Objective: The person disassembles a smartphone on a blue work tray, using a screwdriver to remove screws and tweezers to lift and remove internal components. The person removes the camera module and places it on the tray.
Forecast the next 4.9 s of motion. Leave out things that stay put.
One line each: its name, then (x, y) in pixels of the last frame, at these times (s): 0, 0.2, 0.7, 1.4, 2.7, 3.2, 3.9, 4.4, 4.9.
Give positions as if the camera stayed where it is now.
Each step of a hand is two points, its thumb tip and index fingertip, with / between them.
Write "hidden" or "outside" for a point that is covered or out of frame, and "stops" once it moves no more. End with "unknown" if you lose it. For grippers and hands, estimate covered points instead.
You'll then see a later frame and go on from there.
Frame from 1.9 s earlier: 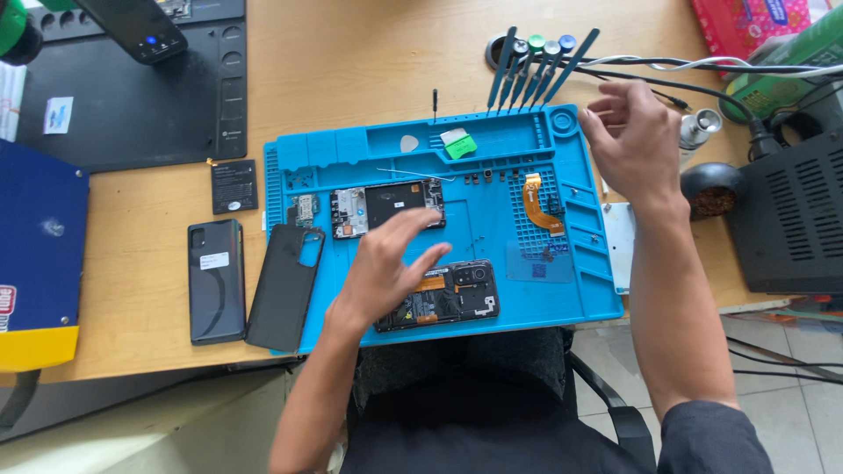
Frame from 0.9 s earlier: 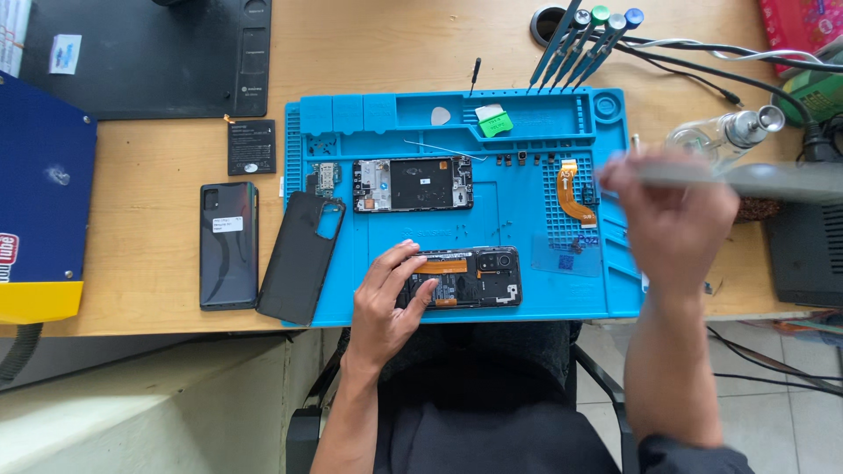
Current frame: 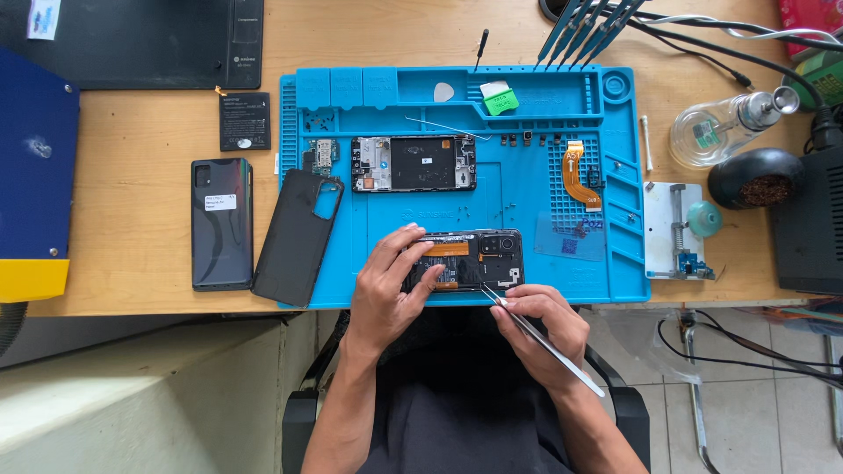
metal tweezers: (543, 341) (539, 346) (523, 354) (530, 354) (515, 361) (520, 359) (507, 358) (501, 352) (513, 356)
left hand: (441, 269)/(432, 244) (450, 276)/(441, 241) (463, 283)/(461, 256) (463, 284)/(460, 255) (475, 299)/(460, 255) (473, 296)/(459, 248) (484, 294)/(471, 254) stops
right hand: (493, 311)/(506, 308) (491, 310)/(501, 304) (487, 309)/(494, 308) (489, 309)/(493, 309) (479, 320)/(495, 323) (491, 318)/(496, 313) (490, 314)/(489, 314) (486, 305)/(487, 307) (493, 303)/(491, 307)

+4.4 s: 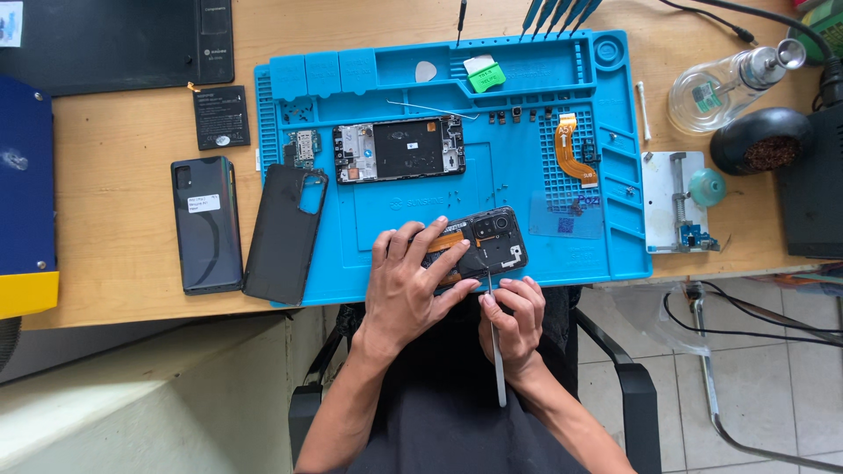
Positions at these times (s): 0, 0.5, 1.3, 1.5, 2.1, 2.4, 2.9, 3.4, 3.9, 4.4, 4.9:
metal tweezers: (497, 341) (508, 344) (533, 334) (532, 331) (565, 333) (584, 327) (606, 319) (577, 345) (569, 349) (549, 347) (564, 347)
left hand: (475, 281)/(465, 246) (474, 282)/(466, 247) (481, 283)/(471, 247) (504, 274)/(493, 239) (507, 264)/(506, 233) (507, 265)/(504, 236) (514, 266)/(512, 232) (500, 283)/(505, 247) (502, 284)/(519, 245) (514, 283)/(522, 247) (511, 285)/(520, 240)
right hand: (480, 292)/(481, 295) (486, 291)/(484, 295) (514, 293)/(504, 293) (514, 293)/(504, 291) (525, 286)/(528, 289) (533, 279)/(544, 282) (547, 273)/(560, 283) (537, 296)/(544, 307) (546, 308)/(543, 306) (531, 310)/(525, 301) (544, 308)/(538, 299)

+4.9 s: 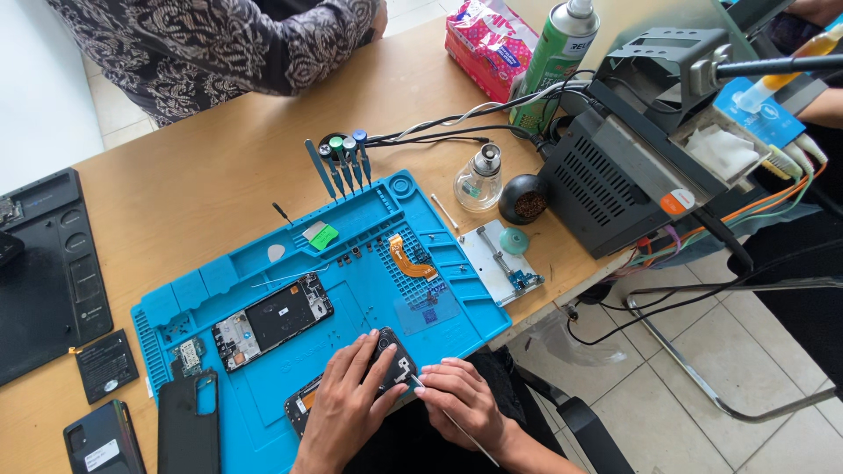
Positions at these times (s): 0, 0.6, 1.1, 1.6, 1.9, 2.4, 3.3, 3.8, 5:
metal tweezers: (456, 423) (454, 419) (444, 420) (447, 408) (441, 398) (441, 396) (449, 392) (443, 360) (378, 361)
opened smartphone with orange ribbon cable: (353, 383) (352, 382) (351, 382) (351, 382) (350, 382) (352, 386) (349, 381) (347, 385) (331, 399)
black camera module cover: (390, 361) (390, 361) (390, 361) (387, 356) (378, 351) (369, 345) (343, 347) (262, 394) (284, 406)
left hand: (404, 388)/(392, 347) (403, 388)/(390, 347) (402, 384)/(386, 344) (399, 382)/(387, 345) (385, 370)/(381, 338) (367, 350)/(373, 333) (330, 363)/(335, 337) (261, 426)/(259, 398) (288, 424)/(289, 403)
right hand: (426, 397)/(418, 392) (419, 395)/(413, 390) (416, 398)/(419, 397) (417, 387)/(418, 383) (416, 381)/(419, 378) (415, 382)/(419, 377) (422, 386)/(426, 373) (408, 351)/(413, 336) (346, 351)/(350, 350)

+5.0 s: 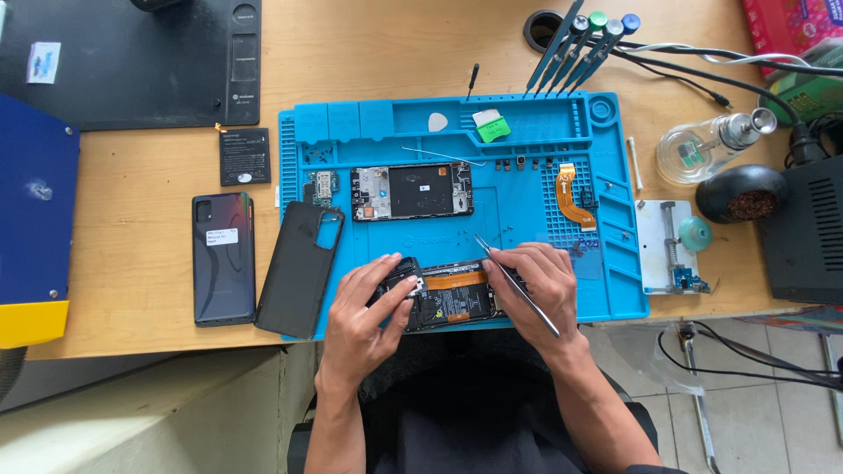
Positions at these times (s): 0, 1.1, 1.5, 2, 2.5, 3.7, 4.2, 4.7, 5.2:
metal tweezers: (518, 287) (616, 344) (622, 348) (610, 344) (574, 359) (612, 348) (523, 353) (644, 326) (636, 319)
opened smartphone with orange ribbon cable: (445, 295) (465, 292) stops
black camera module cover: (403, 279) (542, 297) (501, 270) (433, 283) (506, 317) (544, 282) (462, 321) (379, 273) (373, 261)
left hand: (412, 300)/(419, 282) (541, 335)/(536, 283) (506, 304)/(501, 256) (451, 325)/(409, 257) (530, 368)/(498, 299) (506, 309)/(503, 272) (491, 344)/(472, 293) (401, 287)/(392, 260) (395, 278)/(392, 249)
right hand: (487, 260)/(493, 261) (589, 320)/(596, 310) (596, 334)/(597, 311) (603, 332)/(589, 311) (533, 338)/(538, 333) (557, 317)/(575, 307) (493, 326)/(486, 325) (603, 301)/(586, 281) (589, 306)/(577, 292)

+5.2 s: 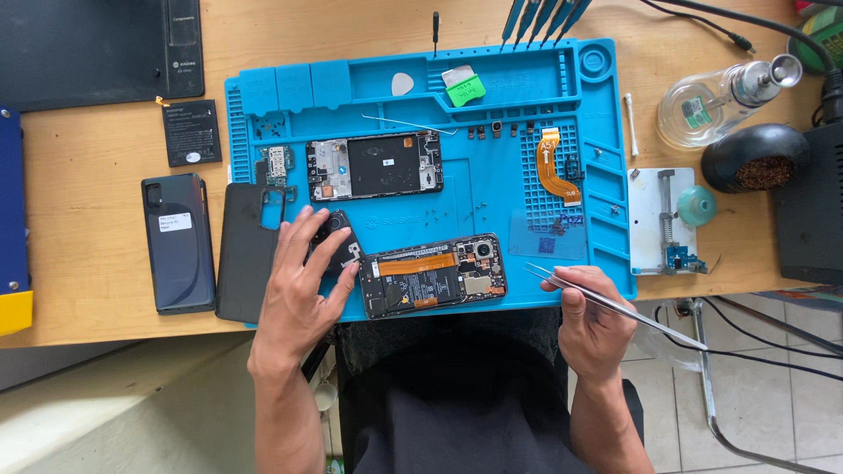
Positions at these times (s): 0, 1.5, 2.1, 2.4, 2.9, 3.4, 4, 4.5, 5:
metal tweezers: (616, 307) outside (621, 274) (531, 372) (517, 372) (504, 368) stops
left hand: (356, 263)/(351, 231) (471, 323)/(448, 247) (479, 315)/(466, 252) (466, 328)/(465, 253) (468, 315)/(470, 278) (469, 314)/(464, 283) (472, 318)/(465, 285) (475, 322)/(469, 283) (469, 325)/(469, 285)
right hand: (564, 292)/(554, 275) (588, 22)/(592, 16) (551, 225)/(576, 215) (491, 328)/(501, 321) (482, 324)/(481, 323) (485, 324)/(475, 330) (479, 323)/(475, 327) stops

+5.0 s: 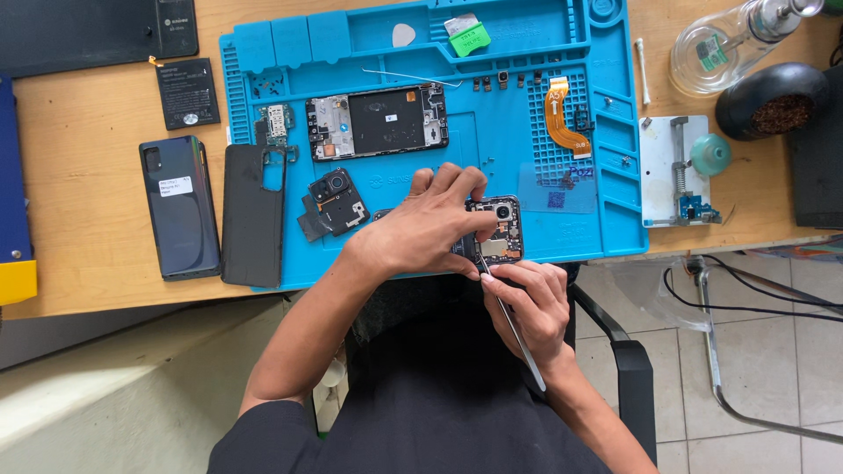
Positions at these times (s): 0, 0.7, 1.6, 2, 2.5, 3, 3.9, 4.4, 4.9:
metal tweezers: (512, 323) (516, 322) (530, 322) (521, 308) (527, 301) (534, 300) (524, 297) (512, 289) (516, 289)
left hand: (475, 282)/(474, 241) (474, 279)/(473, 246) (466, 280)/(464, 222) (474, 277)/(464, 218) (460, 281)/(484, 220) (464, 276)/(480, 220) (460, 285)/(472, 213) (461, 270)/(475, 207) (462, 263)/(466, 211)
right hand: (484, 278)/(482, 281) (485, 279)/(485, 281) (501, 270)/(501, 270) (492, 259)/(490, 262) (491, 256)/(491, 257) (500, 257)/(500, 258) (493, 255)/(491, 252) (485, 245)/(481, 246) (487, 247)/(483, 247)

